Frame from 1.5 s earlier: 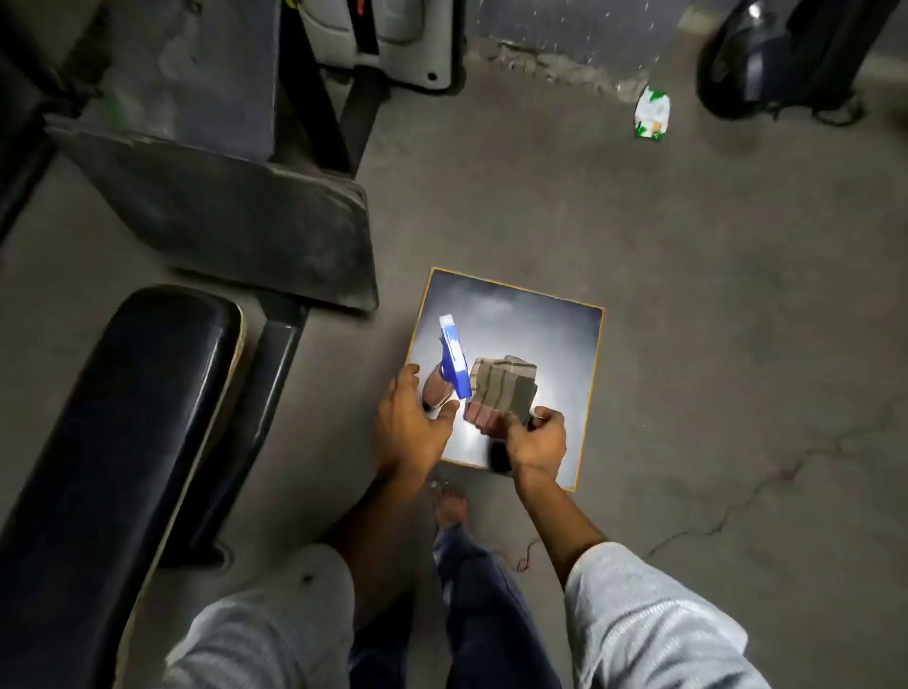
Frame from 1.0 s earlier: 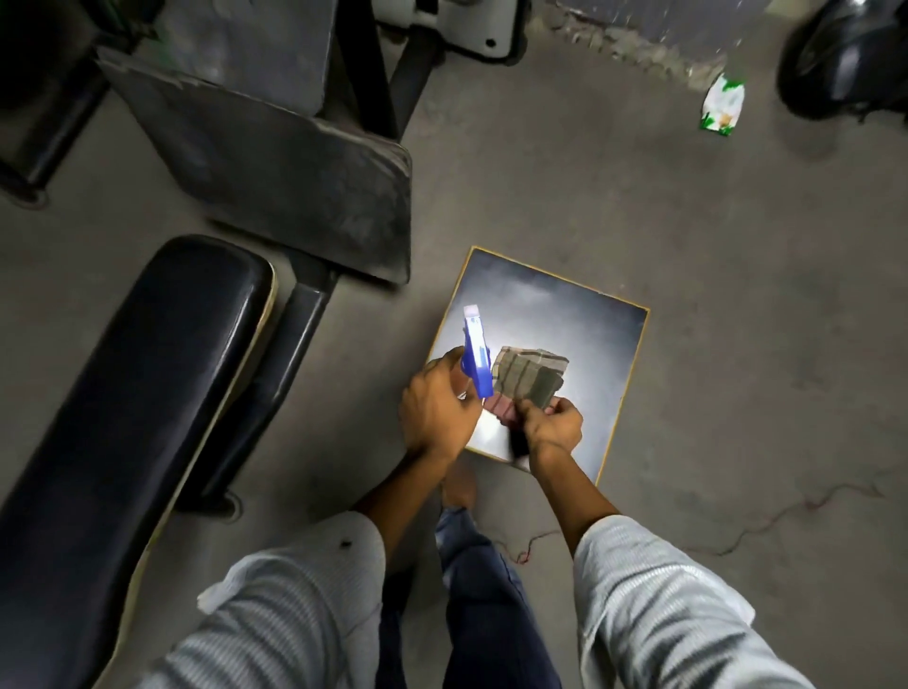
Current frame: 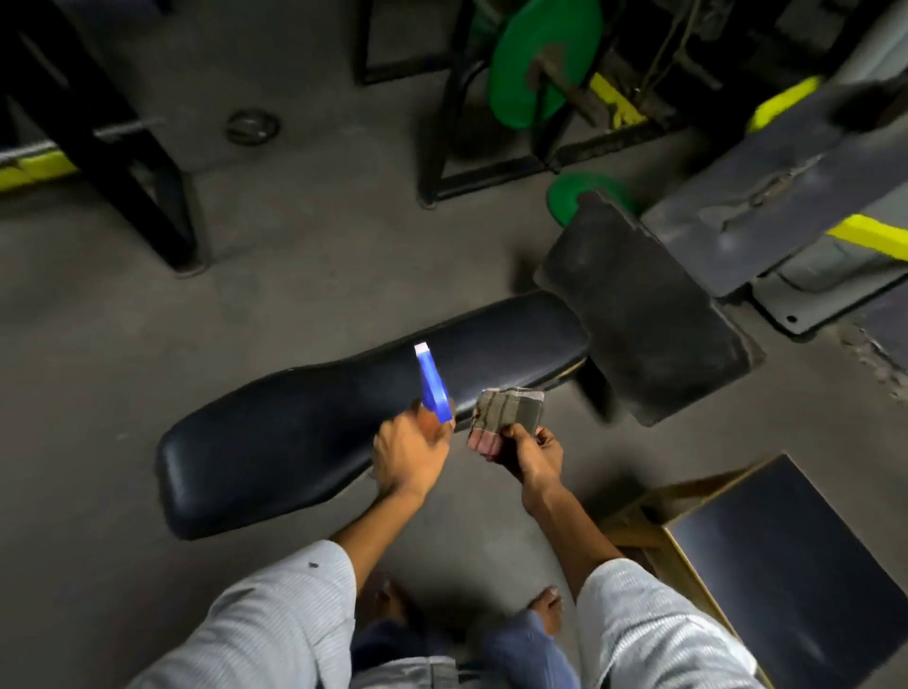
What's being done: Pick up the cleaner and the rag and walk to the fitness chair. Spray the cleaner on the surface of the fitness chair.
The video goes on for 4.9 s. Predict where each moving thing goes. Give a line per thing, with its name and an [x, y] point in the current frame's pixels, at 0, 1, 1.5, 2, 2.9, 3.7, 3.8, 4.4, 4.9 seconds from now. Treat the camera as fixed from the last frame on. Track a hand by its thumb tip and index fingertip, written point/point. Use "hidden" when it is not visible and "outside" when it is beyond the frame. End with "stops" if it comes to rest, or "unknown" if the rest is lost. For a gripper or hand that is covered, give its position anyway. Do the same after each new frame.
spray bottle of orange cleaner with blue nozzle: [433, 403] [336, 377] [340, 390] [310, 408] [286, 449] [312, 419] [322, 419] [365, 417] [398, 429]
folded green and pink checked rag: [505, 419] [407, 384] stops
left hand: [451, 417]/[430, 426] [348, 370]/[346, 379] [349, 396]/[348, 394] [341, 428]/[281, 420] [299, 463]/[250, 456] [309, 455]/[257, 437] [313, 451]/[260, 433] [343, 443]/[292, 423] [335, 442]/[280, 435]
right hand: [506, 436]/[511, 429] [413, 389]/[422, 383] [325, 401]/[319, 377] [266, 409]/[270, 398] [232, 451]/[238, 452] [266, 404]/[274, 407] [276, 404]/[288, 407] [323, 398]/[331, 402] [354, 410]/[365, 413]

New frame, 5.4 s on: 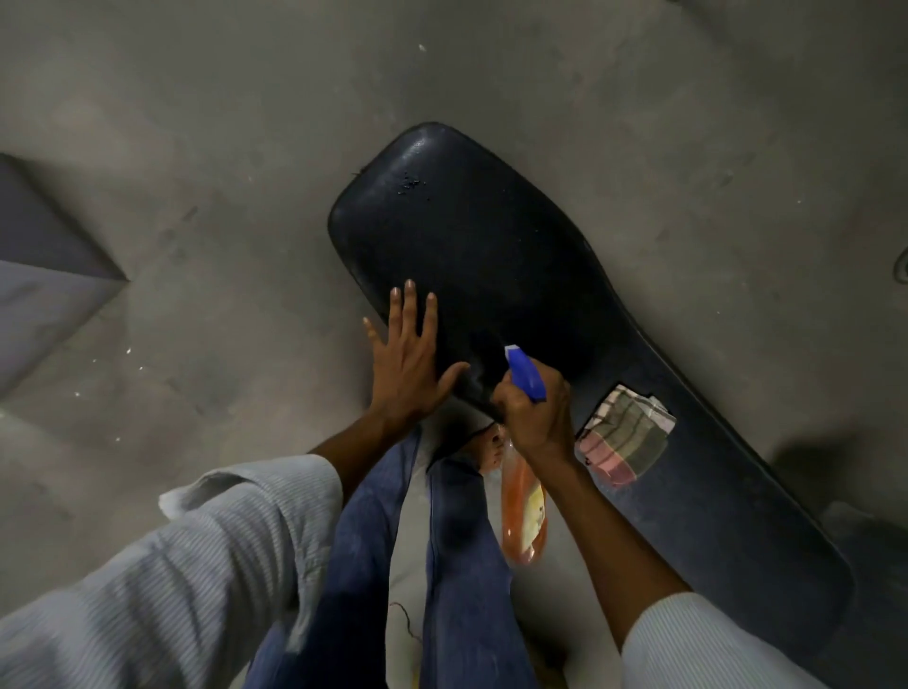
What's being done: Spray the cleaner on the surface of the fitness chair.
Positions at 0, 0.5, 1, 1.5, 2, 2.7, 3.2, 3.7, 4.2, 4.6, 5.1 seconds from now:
spray bottle of orange cleaner with blue nozzle: [522, 469] [502, 394] [420, 340] [356, 354] [347, 358] [409, 401] [440, 420] [480, 415] [649, 418] [756, 514] [752, 550]
left hand: [469, 360]/[429, 296] [487, 425]/[480, 327] [460, 313]/[445, 275] [397, 317]/[385, 316] [390, 300]/[379, 320] [432, 389]/[420, 382] [465, 417]/[450, 404] [536, 376]/[523, 375] [711, 454]/[684, 387] [716, 534]/[735, 501] [704, 553]/[743, 517]
right hand: [502, 387]/[505, 399] [484, 314]/[491, 316] [377, 340]/[437, 238] [458, 351]/[489, 268] [466, 367]/[491, 279] [484, 362]/[513, 282] [512, 405]/[550, 344] [472, 463]/[486, 412] [608, 429]/[609, 415] [726, 506]/[746, 508] [724, 559]/[735, 563]

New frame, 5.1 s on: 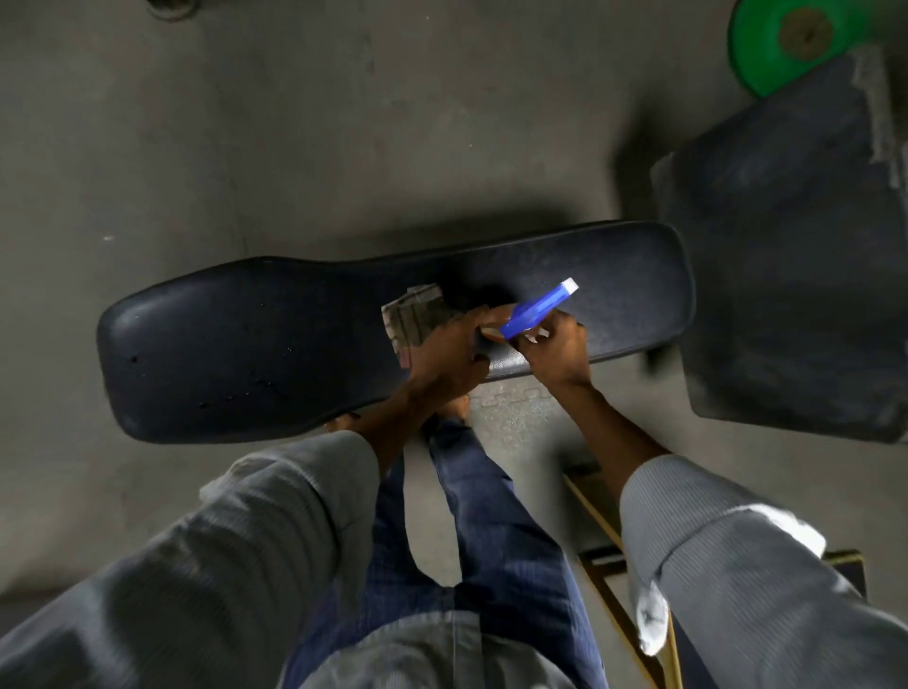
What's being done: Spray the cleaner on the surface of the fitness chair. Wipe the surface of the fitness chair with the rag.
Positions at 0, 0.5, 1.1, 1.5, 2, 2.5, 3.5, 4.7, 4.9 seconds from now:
spray bottle of orange cleaner with blue nozzle: [505, 321] [516, 336] [524, 333] [554, 328] stops
folded green and pink checked rag: [417, 322] [417, 322] [417, 322] [419, 325] [425, 318] [361, 318] [323, 318] [310, 294] [318, 315]
left hand: [478, 358]/[485, 309] [500, 345]/[500, 323] [494, 339]/[497, 327] [437, 376]/[434, 353] [349, 399]/[322, 369] [339, 392]/[312, 364] [278, 377]/[247, 353] [240, 372]/[212, 345] [230, 371]/[198, 346]
right hand: [513, 338]/[523, 331] [529, 346]/[537, 345] [523, 354]/[539, 347] [459, 403]/[465, 393] [398, 350]/[405, 311] [342, 345]/[336, 310] [292, 345]/[287, 312] [270, 317]/[271, 286] [272, 340]/[279, 310]

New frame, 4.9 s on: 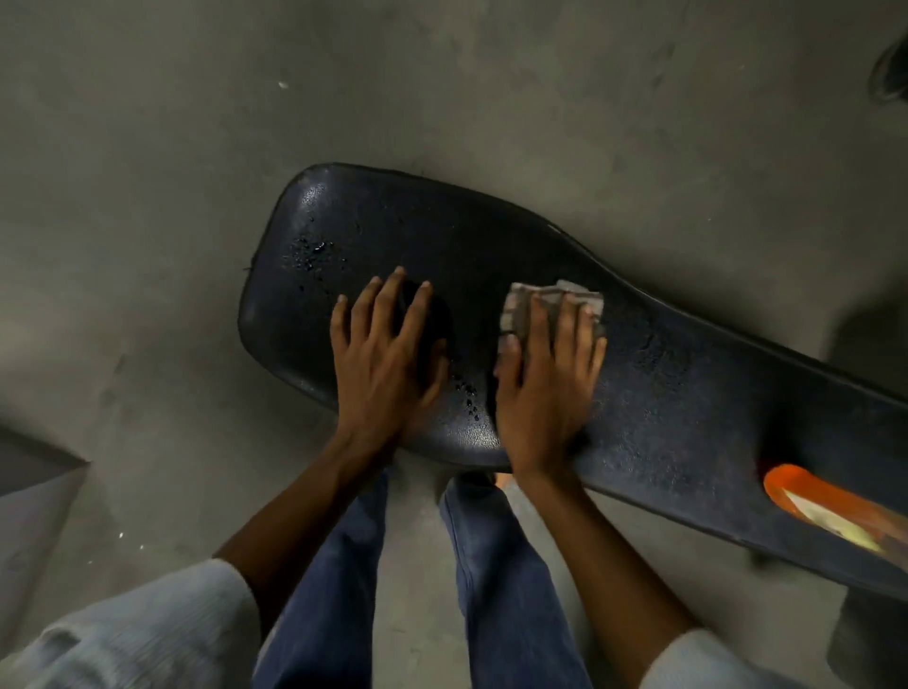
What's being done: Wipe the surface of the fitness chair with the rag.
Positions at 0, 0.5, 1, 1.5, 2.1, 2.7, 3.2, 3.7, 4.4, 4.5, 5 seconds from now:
folded green and pink checked rag: [550, 324] [509, 293] [454, 252] [380, 211] [308, 264] [258, 321] [280, 326] [321, 355] [408, 366] [448, 398] [486, 390]
left hand: [442, 341]/[418, 283] [385, 336]/[366, 285] [340, 328]/[318, 282] [315, 325]/[295, 286] [281, 334]/[265, 292] [298, 345]/[275, 301] [316, 342]/[298, 296] [355, 376]/[343, 331] [444, 398]/[423, 340] [481, 447]/[480, 380] [515, 428]/[505, 370]
right hand: [518, 333]/[542, 298] [477, 303]/[505, 268] [423, 262]/[449, 221] [354, 215]/[370, 172] [294, 297]/[297, 241] [388, 279]/[399, 234] [423, 317]/[434, 273] [468, 345]/[470, 308] [531, 386]/[536, 350] [538, 383]/[539, 348] [596, 411]/[608, 374]

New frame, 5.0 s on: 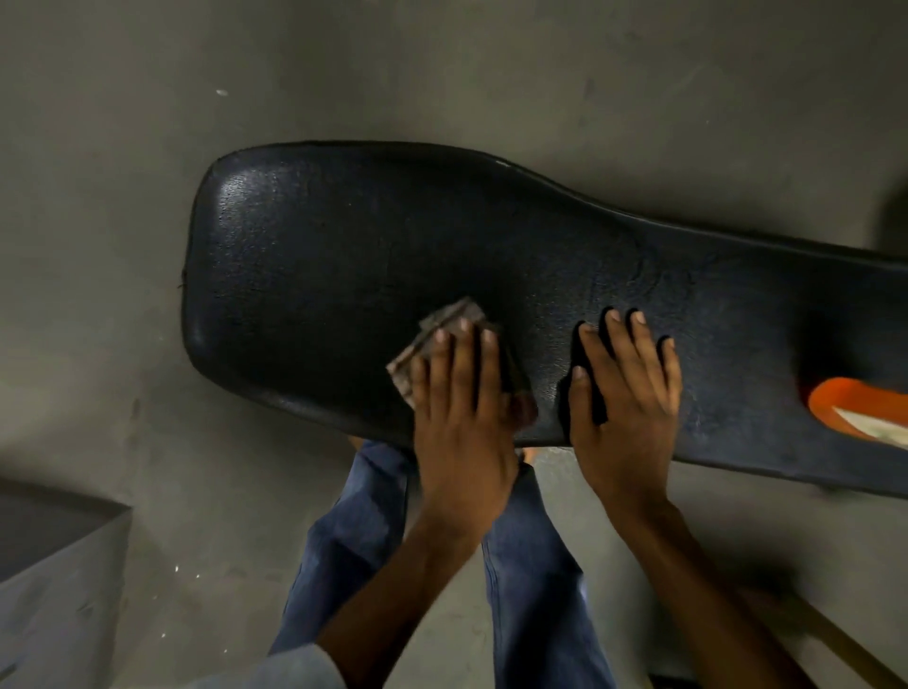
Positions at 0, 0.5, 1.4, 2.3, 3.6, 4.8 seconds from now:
folded green and pink checked rag: [458, 364] [476, 330] [550, 339] [311, 261] [534, 255] [636, 351]
left hand: [502, 400]/[477, 337] [519, 365]/[493, 300] [596, 382]/[573, 311] [342, 276]/[299, 222] [588, 295]/[559, 223] [667, 395]/[678, 333]
right hand: [589, 362]/[596, 318] [647, 361]/[664, 318] [669, 346]/[684, 300] [458, 265]/[475, 214] [651, 305]/[670, 258] [725, 401]/[731, 345]

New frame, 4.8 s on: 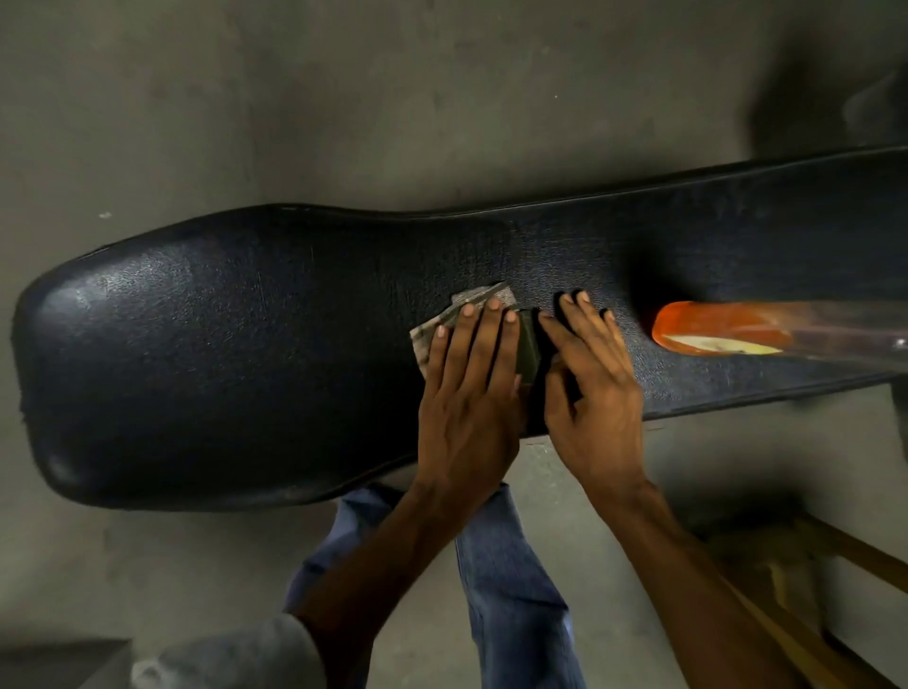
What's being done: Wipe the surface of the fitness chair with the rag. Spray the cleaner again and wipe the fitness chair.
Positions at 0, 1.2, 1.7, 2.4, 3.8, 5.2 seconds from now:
spray bottle of orange cleaner with blue nozzle: [794, 330] [744, 258] [708, 368] [621, 429] [672, 491] [684, 477]
folded green and pink checked rag: [474, 341] [495, 339] stops
left hand: [513, 375]/[499, 312] [770, 382]/[784, 274] [771, 517]/[793, 497] [595, 476]/[601, 397] [686, 410]/[675, 360] [788, 365]/[788, 316]
right hand: [562, 364]/[551, 308] [815, 474]/[828, 423] outside [729, 439]/[733, 460] [818, 448]/[813, 485] [886, 417]/[862, 458]

